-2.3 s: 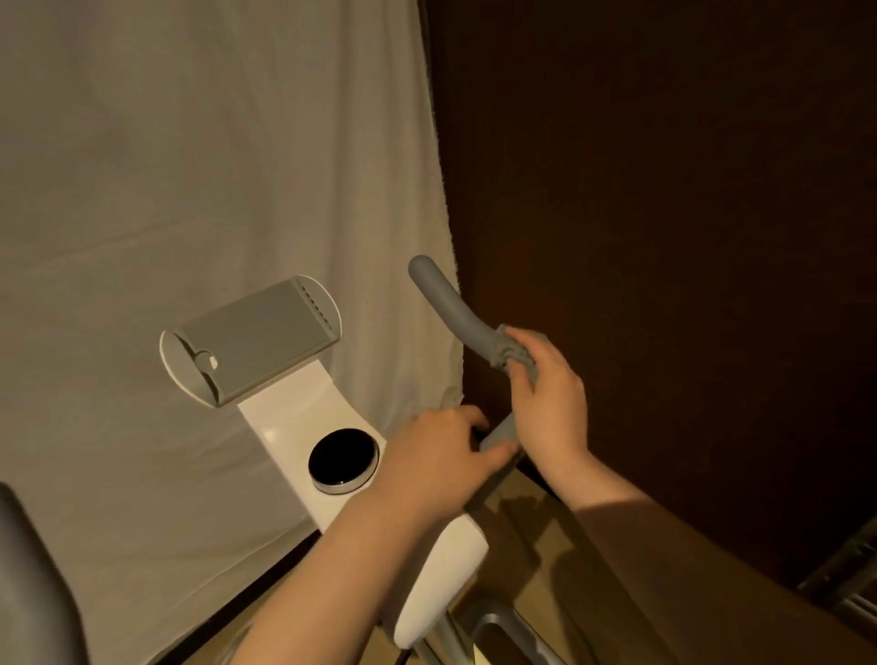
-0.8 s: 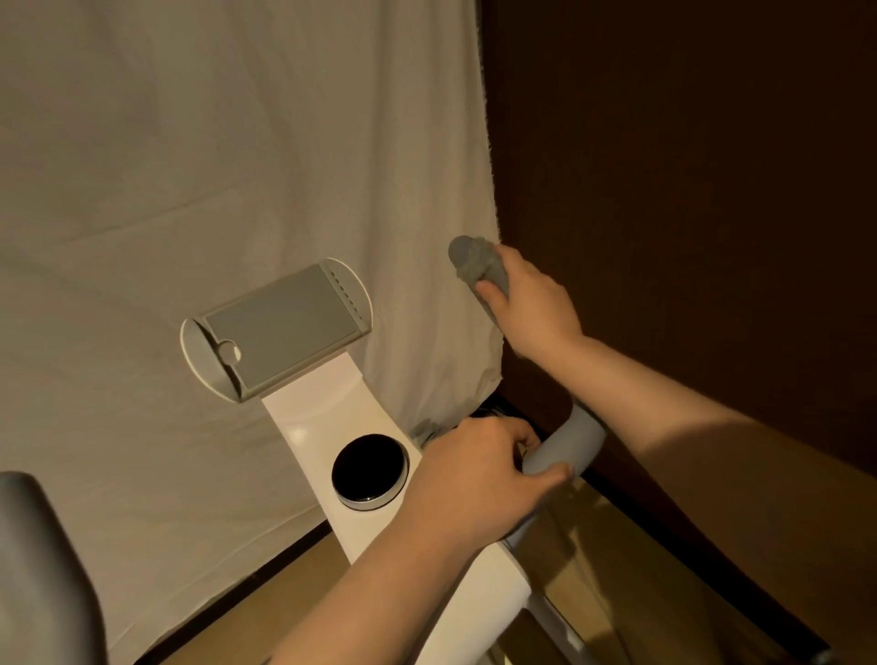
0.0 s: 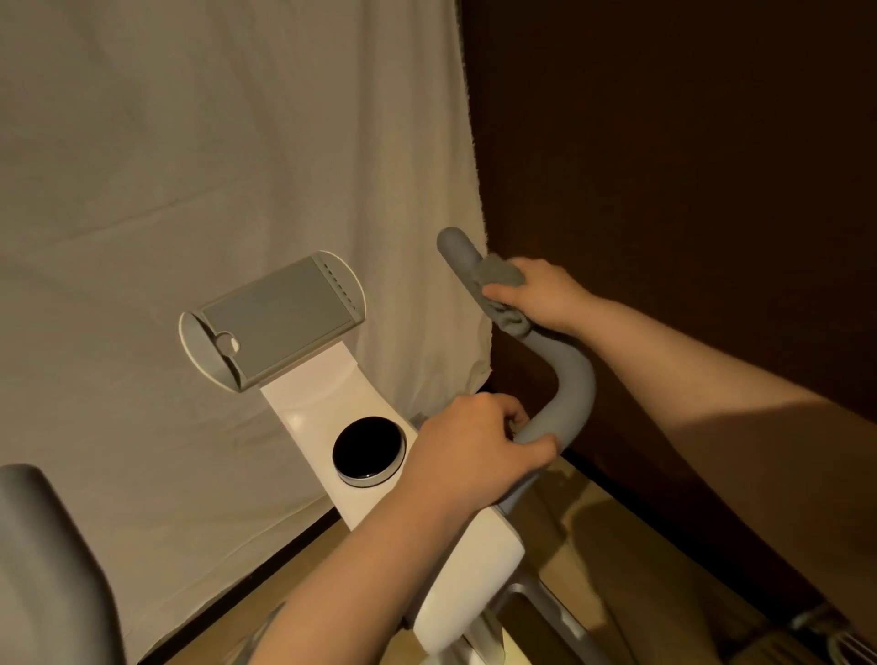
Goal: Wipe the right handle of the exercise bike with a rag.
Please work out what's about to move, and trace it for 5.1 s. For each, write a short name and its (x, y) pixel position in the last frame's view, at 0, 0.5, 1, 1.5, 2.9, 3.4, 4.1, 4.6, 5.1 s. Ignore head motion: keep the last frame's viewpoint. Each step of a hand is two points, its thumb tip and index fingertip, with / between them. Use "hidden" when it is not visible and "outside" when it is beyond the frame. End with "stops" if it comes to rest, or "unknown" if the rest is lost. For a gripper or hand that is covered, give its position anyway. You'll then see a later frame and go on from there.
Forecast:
gray rag: (503, 292) (582, 411) (507, 469) (413, 546) outside outside outside outside outside
left hand: (562, 437)/(532, 432) (556, 438)/(539, 429) (415, 563)/(418, 525) (267, 663)/(292, 640) outside outside outside outside outside
right hand: (482, 286)/(496, 287) (572, 403)/(591, 376) (495, 468)/(500, 425) (364, 606)/(365, 538) outside outside outside/(231, 643) outside outside

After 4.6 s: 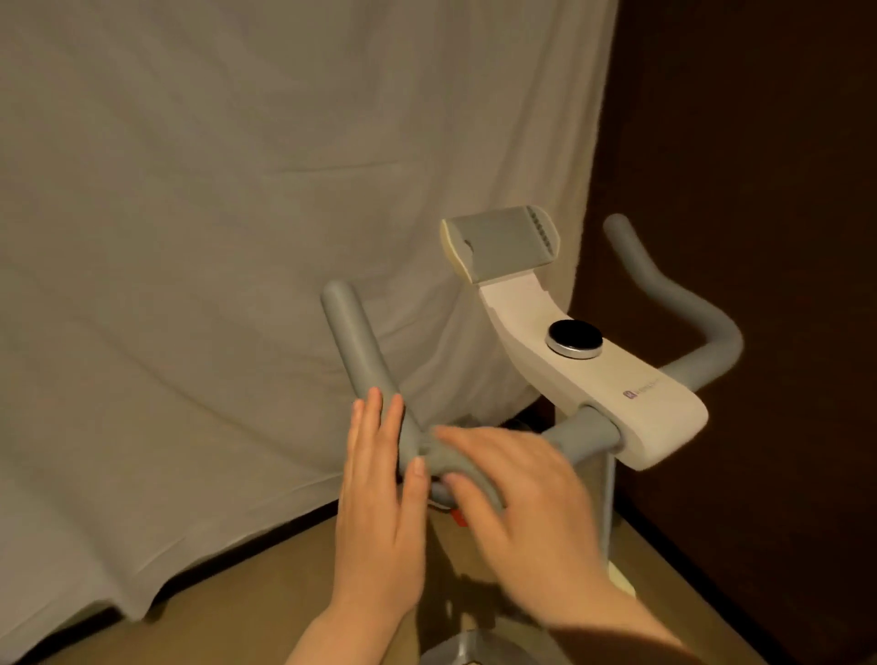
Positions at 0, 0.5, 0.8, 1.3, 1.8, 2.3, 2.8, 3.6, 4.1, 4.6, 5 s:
gray rag: (459, 463) (414, 462) (407, 433) (372, 387) (355, 365) (353, 328) (358, 326) (350, 313) (329, 323) (349, 342) (342, 332)
left hand: (418, 453)/(400, 391) (387, 462)/(380, 412) (372, 434)/(382, 397) (359, 400)/(353, 360) (334, 368)/(332, 330) (336, 337)/(332, 302) (311, 331)/(333, 303) (316, 340)/(327, 309) (301, 340)/(311, 317) (305, 353)/(335, 340) (345, 373)/(352, 360)
right hand: (447, 465)/(436, 428) (406, 481)/(378, 418) (392, 445)/(362, 397) (370, 398)/(342, 346) (358, 380)/(337, 322) (342, 330)/(337, 304) (330, 305)/(363, 313) (336, 306)/(340, 282) (317, 328)/(303, 311) (315, 351)/(323, 349) (320, 356)/(325, 339)

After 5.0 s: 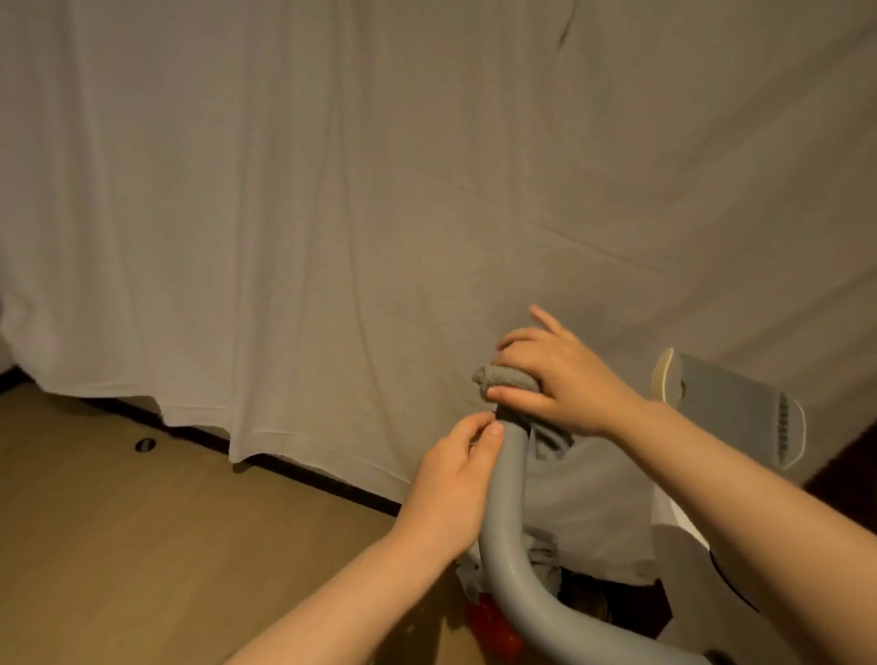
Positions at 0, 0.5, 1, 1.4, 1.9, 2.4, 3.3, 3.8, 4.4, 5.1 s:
gray rag: (514, 384) (505, 406) (504, 401) (501, 398) (500, 383) (502, 372) (486, 399) (487, 390) (501, 349) (547, 372)
left hand: (496, 418)/(506, 411) (506, 464)/(502, 444) (521, 491)/(502, 446) (522, 489)/(500, 445) (523, 491)/(501, 446) (522, 489)/(499, 452) (528, 476)/(508, 429) (527, 475)/(510, 416) (523, 474)/(500, 416) (522, 474)/(506, 425)
right hand: (485, 390)/(496, 379) (478, 416)/(484, 401) (477, 416)/(488, 396) (475, 418)/(486, 398) (469, 394)/(479, 381) (471, 386)/(482, 374) (450, 402)/(477, 392) (459, 391)/(483, 385) (471, 360)/(484, 348) (547, 346)/(548, 339)

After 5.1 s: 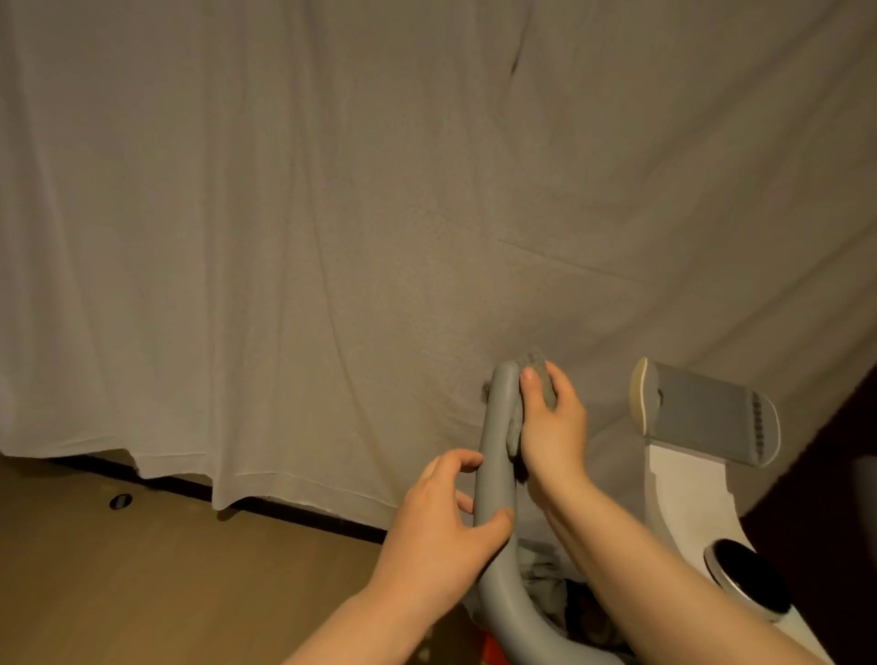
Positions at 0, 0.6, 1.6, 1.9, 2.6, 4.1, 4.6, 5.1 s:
gray rag: (528, 394) (526, 420) (528, 551) (603, 625) (613, 635) (548, 609) (525, 572) outside
left hand: (512, 504)/(492, 454) (517, 509)/(493, 446) (496, 512)/(521, 516) (504, 532)/(522, 547) (597, 612)/(594, 624) (510, 538)/(535, 524) (511, 534)/(546, 552) (534, 591)/(531, 625)
right hand: (526, 368)/(526, 359) (517, 401)/(527, 385) (511, 529)/(528, 503) (574, 611)/(594, 590) (604, 620)/(616, 606) (546, 597)/(542, 560) (505, 592)/(534, 548) outside

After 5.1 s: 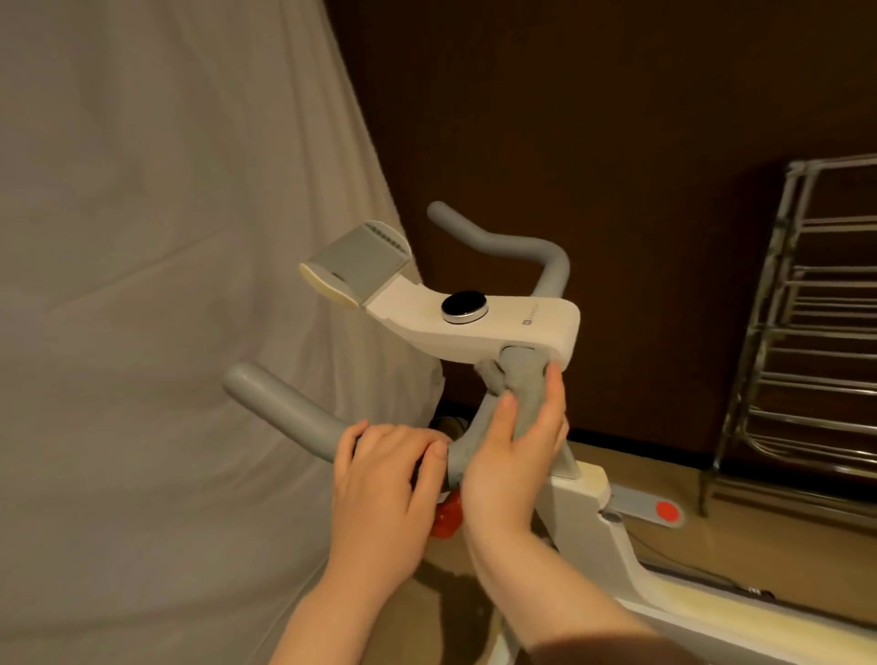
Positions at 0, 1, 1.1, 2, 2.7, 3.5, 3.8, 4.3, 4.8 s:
gray rag: (522, 383) (509, 370) (497, 366) (514, 290) (503, 312) (515, 297) (506, 308) (509, 300) (497, 306)
left hand: (435, 439)/(453, 455) (433, 432)/(456, 454) (439, 428)/(462, 450) (511, 328)/(514, 332) (518, 326)/(514, 332) (523, 334)/(519, 344) (527, 332)/(523, 341) (514, 341)/(514, 339) (516, 337)/(514, 334)
right hand: (510, 395)/(553, 359) (499, 386)/(496, 347) (494, 390)/(479, 350) (522, 289)/(504, 271) (514, 320)/(488, 299) (525, 301)/(508, 278) (517, 314)/(494, 285) (522, 301)/(502, 281) (509, 307)/(492, 287)

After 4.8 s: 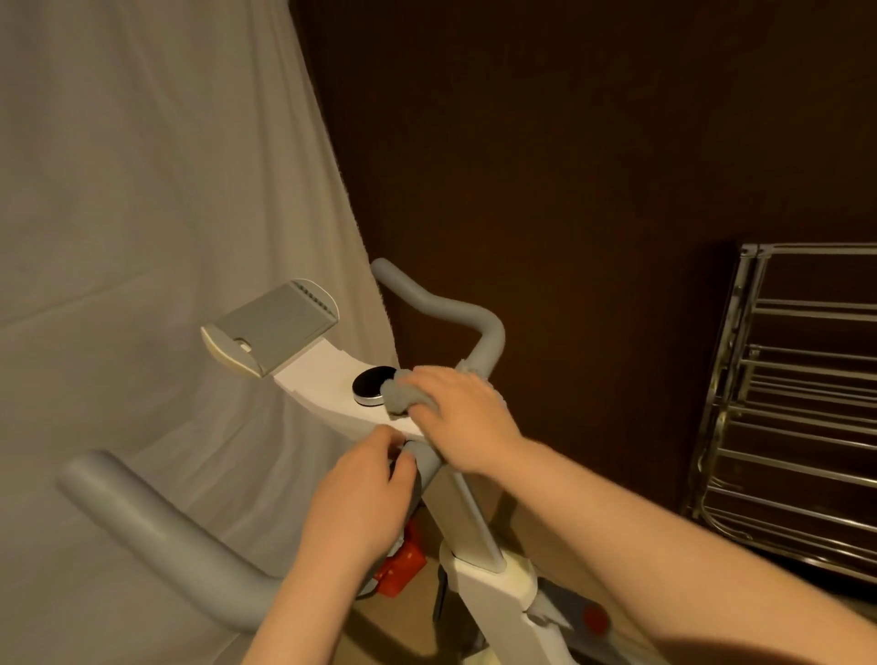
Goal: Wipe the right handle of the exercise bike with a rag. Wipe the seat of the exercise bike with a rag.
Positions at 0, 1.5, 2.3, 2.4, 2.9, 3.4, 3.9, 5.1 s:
gray rag: (407, 394) (357, 494) outside outside outside outside outside outside
left hand: (412, 439)/(415, 431) (321, 545)/(320, 592) outside/(391, 577) outside/(418, 608) outside outside outside outside
right hand: (418, 396)/(405, 370) (363, 505)/(349, 471) outside/(515, 633) outside/(540, 662) outside outside outside outside

